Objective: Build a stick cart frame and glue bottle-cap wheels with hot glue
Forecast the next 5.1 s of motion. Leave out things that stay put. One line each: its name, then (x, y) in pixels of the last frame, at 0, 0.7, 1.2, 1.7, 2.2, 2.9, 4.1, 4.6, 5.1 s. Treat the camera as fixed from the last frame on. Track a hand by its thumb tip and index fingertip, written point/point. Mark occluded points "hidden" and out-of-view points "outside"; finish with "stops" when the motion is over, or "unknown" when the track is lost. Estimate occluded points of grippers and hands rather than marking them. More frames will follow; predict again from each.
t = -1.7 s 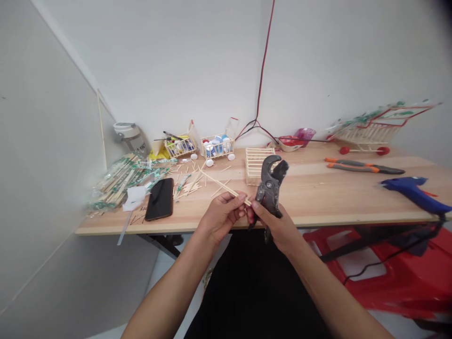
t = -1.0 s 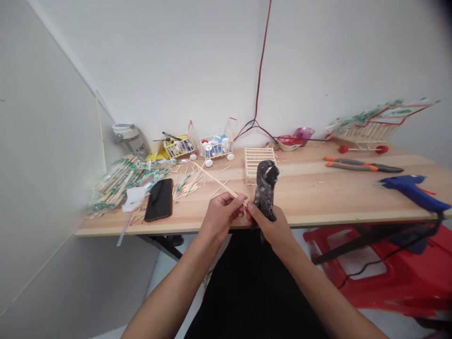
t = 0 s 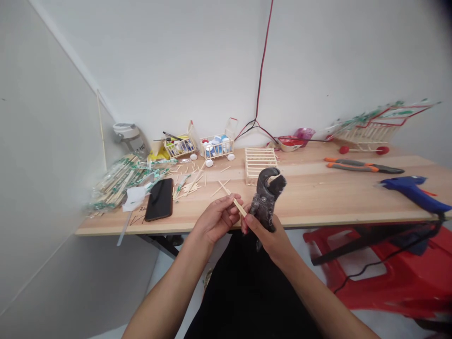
black ratchet cutter: (264, 202) (255, 205) (250, 207) (253, 204) (251, 203) (251, 202) (254, 203) (260, 204) (262, 206)
small bunch of bamboo sticks: (233, 200) (226, 192) (227, 192) (229, 193) (233, 194) (231, 194) (231, 195) (234, 198) (236, 200)
left hand: (240, 195)/(240, 201) (236, 193)/(237, 199) (236, 191)/(236, 195) (238, 192)/(239, 200) (241, 195)/(242, 204) (239, 196)/(241, 204) (240, 197)/(241, 206) (242, 199)/(244, 209) (244, 201)/(246, 211)
right hand: (245, 213)/(244, 223) (240, 216)/(243, 231) (238, 219)/(242, 237) (244, 213)/(246, 231) (245, 214)/(247, 232) (244, 214)/(247, 229) (249, 213)/(251, 230) (260, 217)/(262, 234) (259, 218)/(267, 236)

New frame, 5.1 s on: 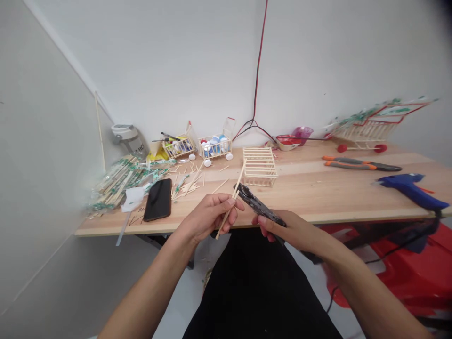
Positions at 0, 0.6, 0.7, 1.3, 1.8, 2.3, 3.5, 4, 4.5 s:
black ratchet cutter: (258, 205) (255, 205) (255, 205) (255, 203) (253, 201) (251, 201) (211, 188) stops
small bunch of bamboo sticks: (232, 199) (236, 203) (236, 203) (233, 204) (234, 199) (231, 200) (196, 189) stops
left hand: (240, 200)/(243, 210) (243, 204)/(249, 213) (243, 205)/(249, 214) (244, 204)/(245, 213) (241, 200)/(242, 209) (240, 200)/(241, 210) (200, 189)/(203, 195) stops
right hand: (256, 217)/(264, 235) (254, 220)/(268, 234) (255, 220)/(269, 233) (254, 216)/(273, 229) (252, 211)/(272, 224) (250, 212)/(272, 222) (210, 196)/(225, 201) stops

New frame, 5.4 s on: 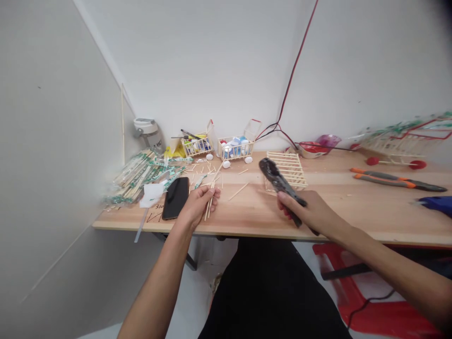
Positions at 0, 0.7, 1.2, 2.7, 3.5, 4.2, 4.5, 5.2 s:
black ratchet cutter: (280, 186) (374, 184) (374, 182) (332, 160) stops
small bunch of bamboo sticks: (210, 199) (262, 190) (275, 197) (236, 165) (298, 139) (303, 143) (305, 145) (299, 146)
short bamboo stick: hidden hidden hidden hidden (312, 139) (311, 156) (311, 157) (307, 164)
left hand: (219, 187)/(220, 193) (264, 195)/(263, 192) (269, 200)/(268, 202) (235, 171)/(237, 174) (316, 143)/(309, 149) (314, 152)/(307, 157) (315, 154)/(304, 158) (304, 158)/(303, 160)
right hand: (277, 194)/(284, 212) (363, 185)/(341, 198) (364, 179)/(339, 194) unknown

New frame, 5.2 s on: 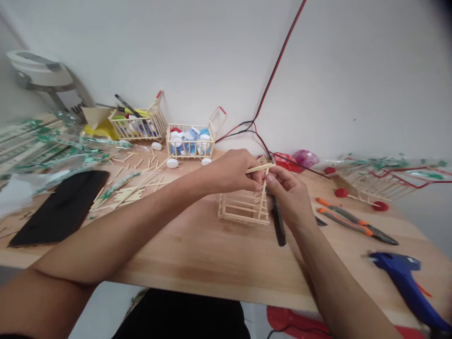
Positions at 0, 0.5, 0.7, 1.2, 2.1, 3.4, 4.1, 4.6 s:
small bunch of bamboo sticks: (258, 169) (256, 167) (255, 167) (251, 163) (254, 142) (191, 186) (188, 192) (190, 192)
left hand: (260, 189)/(257, 191) (255, 187)/(254, 188) (253, 186)/(254, 187) (249, 183)/(250, 183) (260, 153)/(261, 162) (200, 177)/(191, 185) stops
right hand: (265, 176)/(262, 166) (262, 178)/(257, 167) (262, 178)/(258, 167) (267, 175)/(260, 169) (273, 173)/(265, 170) (280, 173)/(271, 169) (291, 169)/(283, 166) (286, 169)/(277, 165)

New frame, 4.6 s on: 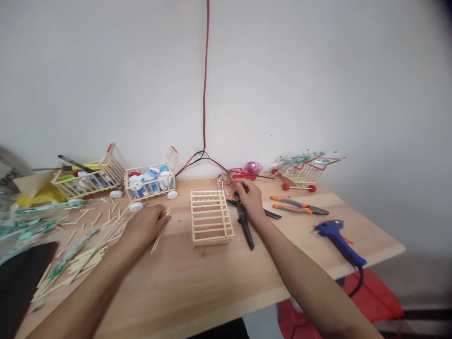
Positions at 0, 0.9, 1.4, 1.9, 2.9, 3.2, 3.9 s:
left hand: (168, 216)/(161, 223) (153, 200)/(155, 206) (158, 191)/(148, 212) (151, 191)/(159, 195) (187, 210)/(188, 200) (181, 209)/(183, 208) (186, 214)/(184, 220)
right hand: (239, 184)/(233, 182) (247, 180)/(242, 177) (262, 176)/(255, 179) (267, 177)/(257, 171) (194, 199)/(198, 194) (184, 203)/(189, 200) (188, 210)/(193, 210)

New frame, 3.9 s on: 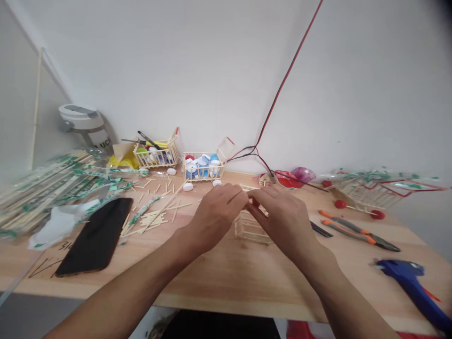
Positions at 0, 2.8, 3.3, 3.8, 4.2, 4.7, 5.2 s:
left hand: (248, 204)/(243, 209) (284, 218)/(279, 222) (264, 193)/(269, 196) (281, 209)/(276, 215) (277, 212)/(272, 218) (274, 215)/(274, 221) (276, 216)/(276, 220)
right hand: (246, 200)/(249, 202) (396, 283)/(411, 287) (391, 261)/(391, 253) (314, 230)/(312, 223) (308, 229)/(305, 226) stops

